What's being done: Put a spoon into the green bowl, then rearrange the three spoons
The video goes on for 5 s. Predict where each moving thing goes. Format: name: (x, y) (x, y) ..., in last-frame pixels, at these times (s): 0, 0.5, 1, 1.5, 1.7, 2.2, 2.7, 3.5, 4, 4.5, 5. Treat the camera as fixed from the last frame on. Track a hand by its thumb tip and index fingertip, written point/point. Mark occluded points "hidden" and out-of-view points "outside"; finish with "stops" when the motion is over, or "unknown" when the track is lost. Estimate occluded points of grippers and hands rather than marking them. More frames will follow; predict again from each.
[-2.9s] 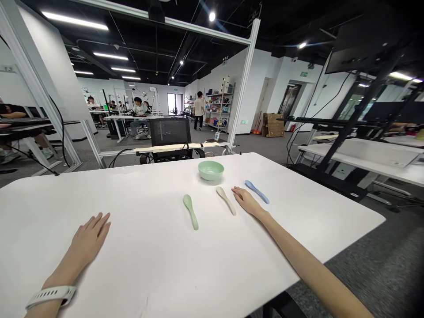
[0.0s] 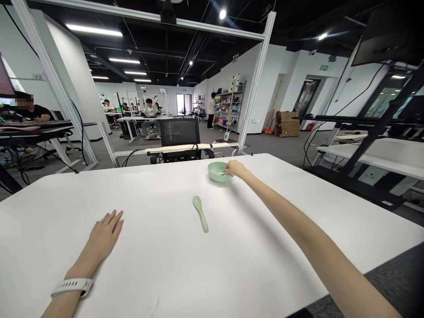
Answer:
beige spoon: (225, 172) (223, 165) (234, 199) (234, 204) stops
green spoon: (201, 214) (201, 214) (201, 214) (201, 214) (201, 214) (201, 214) (201, 214) (200, 209) (249, 189) (265, 195) (267, 195)
blue spoon: (271, 196) (271, 196) (271, 196) (271, 196) (271, 196) (271, 196) (263, 192) (183, 215) (201, 211) (205, 211) (206, 212)
left hand: (120, 222)/(123, 213) (94, 220)/(101, 207) (89, 223)/(94, 211) (92, 224)/(94, 213) (94, 225)/(94, 214) (106, 213)/(112, 220) (128, 215)/(129, 220) (189, 203)/(181, 220) (199, 203)/(200, 214) stops
right hand: (225, 171)/(227, 175) (221, 166)/(223, 167) (232, 199)/(233, 194) (231, 204)/(232, 201) (232, 203)/(232, 200) (246, 192)/(246, 190) (262, 196)/(261, 198) (198, 212)/(197, 209) (248, 191)/(244, 185) (266, 198)/(262, 192) (264, 194)/(265, 197)

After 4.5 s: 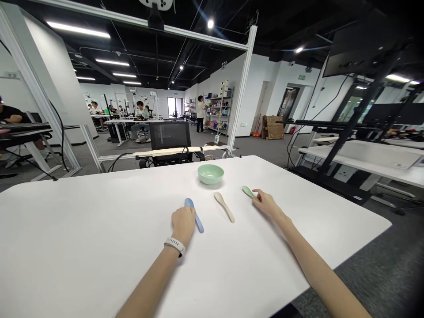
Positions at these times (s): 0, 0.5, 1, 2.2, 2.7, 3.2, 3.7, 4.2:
left hand: (191, 207)/(192, 216) (192, 208)/(192, 218) (191, 208)/(191, 218) (191, 208)/(191, 217) (189, 206)/(190, 215) (111, 217)/(115, 220) (90, 235)/(98, 229) (89, 235)/(99, 228)
right hand: (254, 198)/(250, 192) (252, 195)/(253, 198) (253, 195)/(254, 197) (256, 198)/(254, 195) (254, 194)/(255, 192) (239, 194)/(233, 188) (230, 197)/(225, 194) (230, 197)/(225, 194)

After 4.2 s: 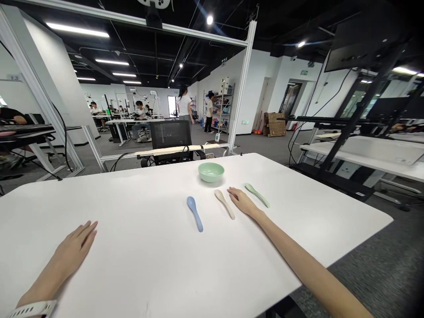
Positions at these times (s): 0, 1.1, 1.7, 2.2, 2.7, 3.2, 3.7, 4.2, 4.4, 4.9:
beige spoon: (225, 204) (221, 169) (215, 174) (216, 175) (216, 175) (213, 175) (225, 182) (266, 188) (261, 192) (228, 199)
green spoon: (258, 194) (258, 194) (258, 194) (258, 194) (258, 194) (258, 194) (258, 194) (258, 194) (252, 194) (223, 203)
right hand: (230, 194)/(225, 191) (224, 171)/(221, 172) (219, 169)/(217, 169) (235, 197)/(230, 194) (232, 176)/(227, 175) (213, 176)/(214, 173) (227, 184)/(227, 177) (258, 190)/(261, 193) (258, 195)/(260, 199) (229, 204)/(233, 207)

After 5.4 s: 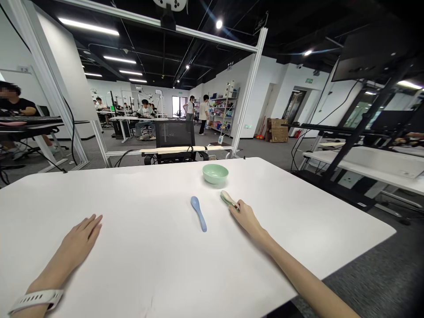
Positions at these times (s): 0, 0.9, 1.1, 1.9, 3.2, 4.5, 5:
beige spoon: (231, 201) (238, 198) (252, 191) (253, 196) stops
right hand: (232, 206)/(236, 210) (237, 197)/(239, 201) (252, 193)/(251, 195) (255, 197)/(255, 199) (255, 196)/(256, 199) (235, 200)/(228, 197) (235, 200)/(228, 197)

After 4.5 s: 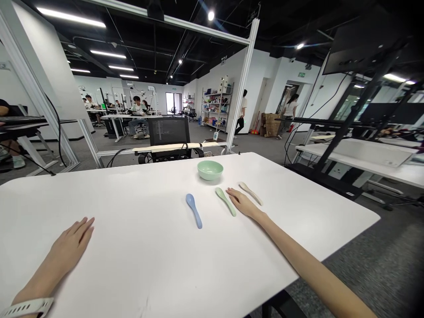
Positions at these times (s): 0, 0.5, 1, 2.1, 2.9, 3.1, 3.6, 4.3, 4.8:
beige spoon: (250, 193) (250, 193) (250, 193) (214, 170) (215, 173) (215, 173) (215, 173) (213, 171) (244, 178)
right hand: (230, 196)/(223, 193) (230, 196)/(224, 193) (240, 188)/(235, 185) (215, 169)/(213, 172) (232, 186)/(227, 182) (232, 196)/(227, 193) (232, 188)/(227, 185) (215, 170)/(216, 173) (247, 182)/(249, 185)

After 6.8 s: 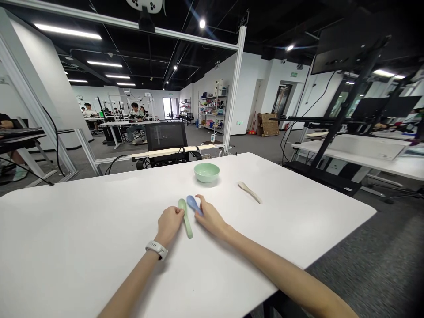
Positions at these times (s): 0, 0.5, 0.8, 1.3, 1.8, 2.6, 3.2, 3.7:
green spoon: (185, 217) (194, 214) stops
blue spoon: (197, 209) (223, 200) stops
left hand: (181, 211)/(181, 219) (187, 208)/(189, 215) stops
right hand: (199, 213)/(194, 198) (224, 204)/(222, 193) stops

